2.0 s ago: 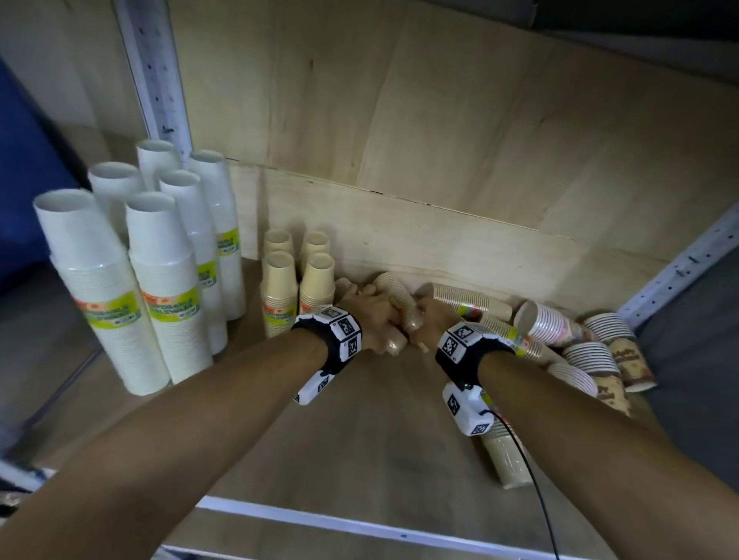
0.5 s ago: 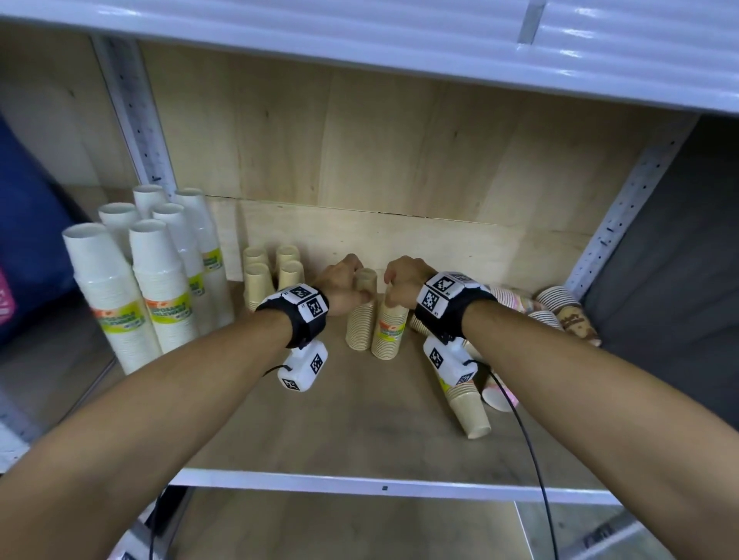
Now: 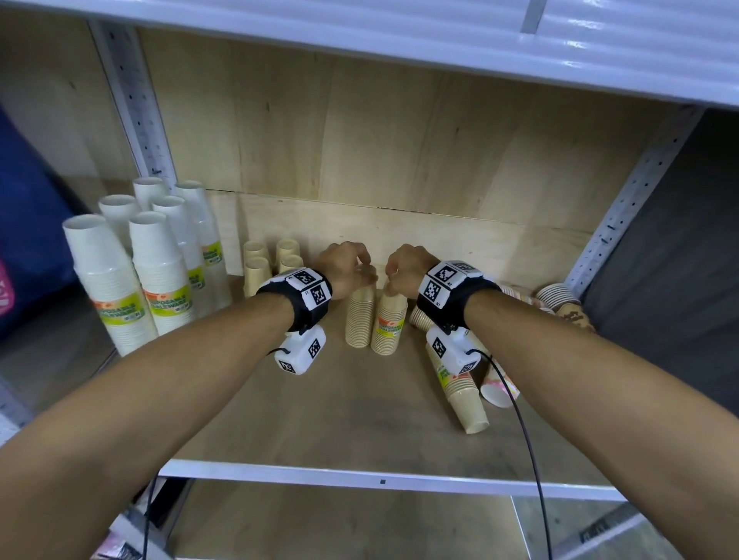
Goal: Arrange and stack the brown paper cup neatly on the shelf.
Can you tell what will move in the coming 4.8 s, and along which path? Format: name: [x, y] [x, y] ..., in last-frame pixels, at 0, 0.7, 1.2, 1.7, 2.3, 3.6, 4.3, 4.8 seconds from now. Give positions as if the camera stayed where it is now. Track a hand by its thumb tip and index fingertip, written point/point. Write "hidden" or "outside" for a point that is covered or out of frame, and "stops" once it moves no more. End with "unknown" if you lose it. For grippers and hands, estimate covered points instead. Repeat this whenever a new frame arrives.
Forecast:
stack of brown paper cups: [359, 316] [359, 319] [358, 319] [359, 318] [359, 317] [253, 328] [261, 316] [261, 316]
stack of brown paper cups: [389, 321] [389, 322] [388, 321] [388, 322] [389, 321] [292, 326] stops
left hand: [376, 272]/[368, 264] [373, 277]/[378, 268] [378, 279]/[374, 267] [382, 282]/[376, 270] [378, 283]/[372, 273] [267, 297]/[265, 288] [379, 266]/[376, 253] [457, 377]/[467, 355]
right hand: [391, 289]/[392, 278] [393, 286]/[393, 275] [389, 286]/[392, 276] [390, 285]/[392, 276] [390, 288]/[393, 280] [273, 300]/[286, 288] [419, 275]/[430, 264] [477, 338]/[482, 315]

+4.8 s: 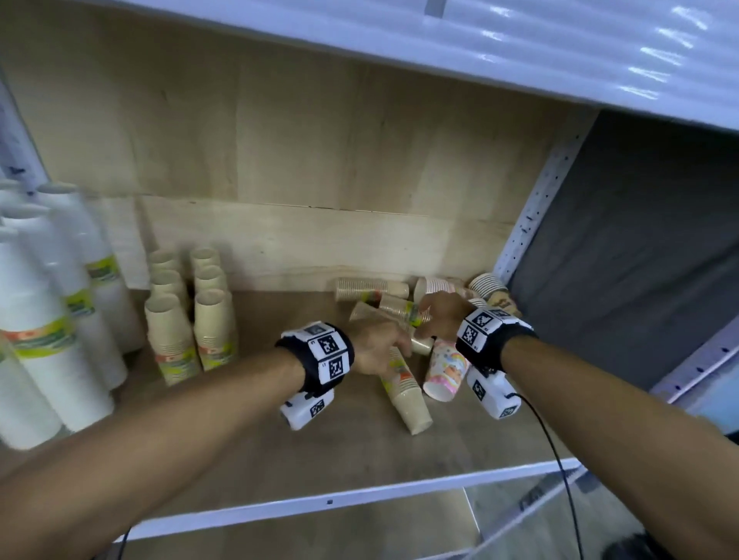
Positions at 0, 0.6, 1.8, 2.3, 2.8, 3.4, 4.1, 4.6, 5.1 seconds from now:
stack of brown paper cups: [404, 389] [404, 396] [307, 318] [307, 325] [309, 329] [308, 330] [288, 346] [173, 380] [156, 384]
stack of brown paper cups: [382, 320] [385, 325] [343, 321] [340, 325] [341, 325] [340, 326] [330, 336] [235, 365] [207, 371]
left hand: [399, 380]/[408, 355] [389, 406]/[409, 379] [318, 323]/[306, 292] [320, 288]/[315, 269] [325, 288]/[323, 272] [325, 291]/[321, 280] [293, 307]/[300, 299] [169, 344]/[177, 330] [161, 353]/[165, 339]
right hand: [416, 336]/[421, 311] [408, 348]/[411, 340] [353, 303]/[347, 287] [343, 295]/[333, 273] [346, 295]/[336, 281] [335, 294]/[340, 274] [322, 310]/[333, 296] [223, 340]/[232, 321] [181, 352]/[202, 330]

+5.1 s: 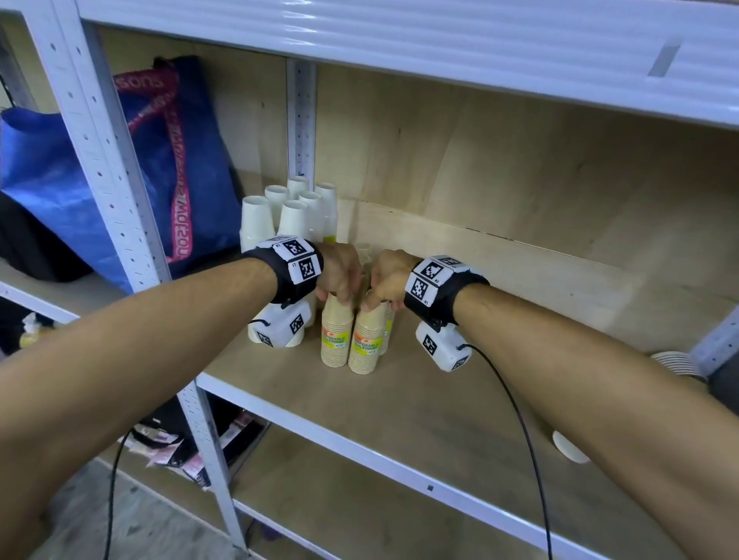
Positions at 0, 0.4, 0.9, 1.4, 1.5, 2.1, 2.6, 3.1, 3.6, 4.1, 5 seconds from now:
stack of brown paper cups: [336, 329] [341, 302] stops
stack of brown paper cups: [367, 336] [372, 304] stops
stack of brown paper cups: [520, 324] [520, 324] [520, 324] [520, 324] [520, 324] [533, 323] [528, 326] [519, 290] [486, 326] [479, 330] [478, 338]
stack of brown paper cups: hidden hidden [556, 361] [556, 361] [556, 361] [552, 362] [551, 362] [551, 337] [514, 346] [508, 347] [506, 348]
left hand: [349, 306]/[353, 298] [362, 266]/[370, 269] [493, 247]/[489, 246] [518, 310]/[526, 294] [519, 319]/[523, 299] [518, 330]/[519, 316] [516, 332]/[517, 313] [495, 314]/[503, 289] [477, 356]/[482, 323] [493, 339]/[485, 308] [505, 304]/[505, 294]
right hand: [362, 309]/[379, 299] [373, 293]/[391, 287] [510, 270]/[532, 268] [566, 349]/[581, 339] [568, 358]/[579, 342] [575, 380]/[586, 370] [571, 378]/[576, 370] [566, 334]/[571, 324] [522, 337]/[520, 319] [520, 322]/[522, 308] [520, 316]/[522, 303]

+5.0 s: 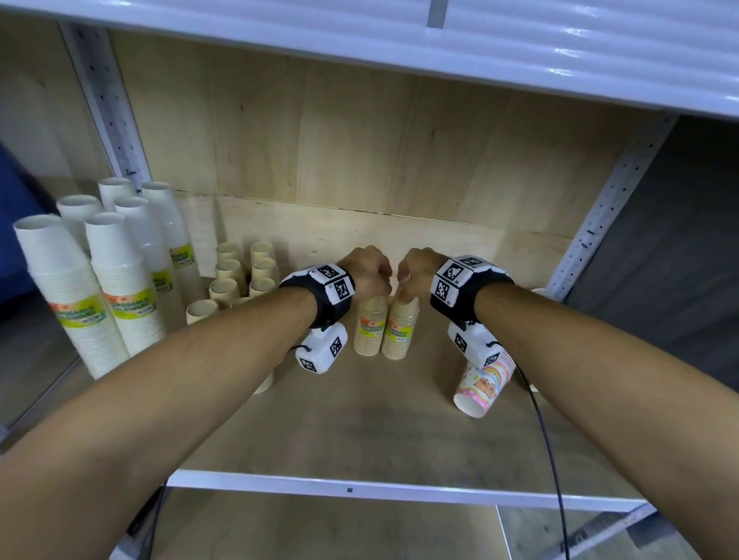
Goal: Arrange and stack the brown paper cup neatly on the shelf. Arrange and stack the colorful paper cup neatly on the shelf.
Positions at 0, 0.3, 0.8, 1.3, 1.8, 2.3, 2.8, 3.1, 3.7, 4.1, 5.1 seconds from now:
stack of brown paper cups: [371, 323] [371, 322] [371, 323] [332, 353] [215, 387] [192, 387] [192, 375] stops
stack of brown paper cups: [400, 326] [400, 325] [402, 325] [379, 347] [269, 388] [235, 396] [247, 385] stops
stack of pink patterned cups: [484, 382] [484, 382] [484, 382] [484, 382] [484, 382] [484, 382] [484, 382] [484, 382] [486, 375] [490, 377] [400, 327]
stack of orange-brown patterned cups: [533, 374] [533, 374] [533, 374] [533, 374] [533, 374] [533, 374] [533, 374] [533, 374] [531, 350] [523, 342] [490, 336]
left hand: [389, 283]/[389, 272] [388, 283]/[388, 271] [387, 287]/[388, 276] [343, 308]/[348, 302] [211, 343]/[226, 331] [182, 358]/[198, 340] [236, 272]/[238, 271] [360, 248]/[354, 249] [502, 373]/[493, 328] [506, 403]/[485, 340] [410, 307]/[415, 292]
right hand: [405, 292]/[406, 278] [400, 296]/[409, 285] [401, 291]/[403, 281] [372, 312]/[378, 305] [262, 354]/[274, 338] [217, 357]/[229, 341] [285, 288]/[298, 275] [419, 249]/[436, 242] [530, 371]/[547, 333] [513, 368]/[542, 334] [489, 306]/[487, 296]

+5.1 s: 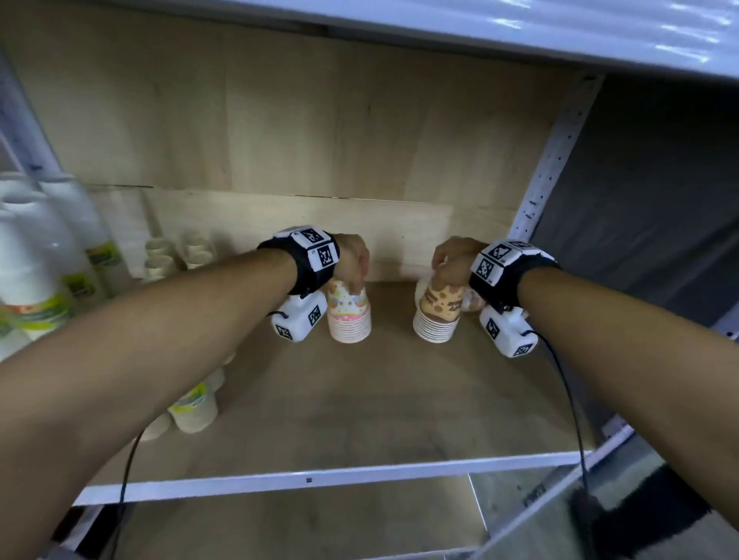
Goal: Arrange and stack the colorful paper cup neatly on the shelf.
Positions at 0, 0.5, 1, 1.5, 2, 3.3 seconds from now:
stack of pink patterned cups: [349, 311] [310, 318] [274, 325] [288, 321] stops
stack of orange-brown patterned cups: [439, 311] [334, 313] [319, 317] [329, 313] stops
stack of pink patterned cups: [468, 299] [468, 299] [468, 299] [468, 299] [468, 299] [544, 352]
stack of orange-brown patterned cups: [494, 285] [494, 285] [494, 285] [494, 285] [494, 285] [511, 300]
right hand: [437, 282]/[435, 272] [334, 292]/[333, 277] [314, 287]/[318, 273] [336, 297]/[339, 261] [490, 284]/[501, 273] [501, 353]/[518, 340]

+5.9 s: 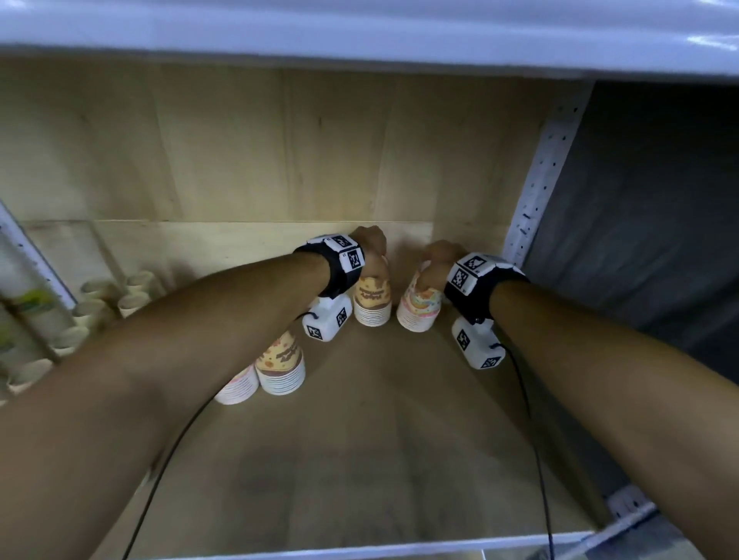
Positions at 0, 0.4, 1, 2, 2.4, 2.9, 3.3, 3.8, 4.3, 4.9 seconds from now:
stack of pink patterned cups: [237, 386] [237, 386] [237, 386] [237, 386] [214, 377] [243, 348] [342, 327] [386, 341] [394, 328] [400, 312]
stack of orange-brown patterned cups: [279, 364] [279, 364] [279, 364] [279, 364] [271, 361] [314, 349] [384, 369] [401, 386] stops
stack of orange-brown patterned cups: [372, 297] [383, 297] [385, 288] [354, 321] [318, 359] stops
left hand: [385, 271]/[380, 255] [390, 279]/[384, 261] [390, 276]/[382, 256] [235, 316]/[242, 290] [227, 343]/[228, 318] [250, 315]/[266, 288] [350, 302]/[365, 277] [404, 316]/[417, 296] [388, 305]/[389, 289] [417, 371]/[409, 343]

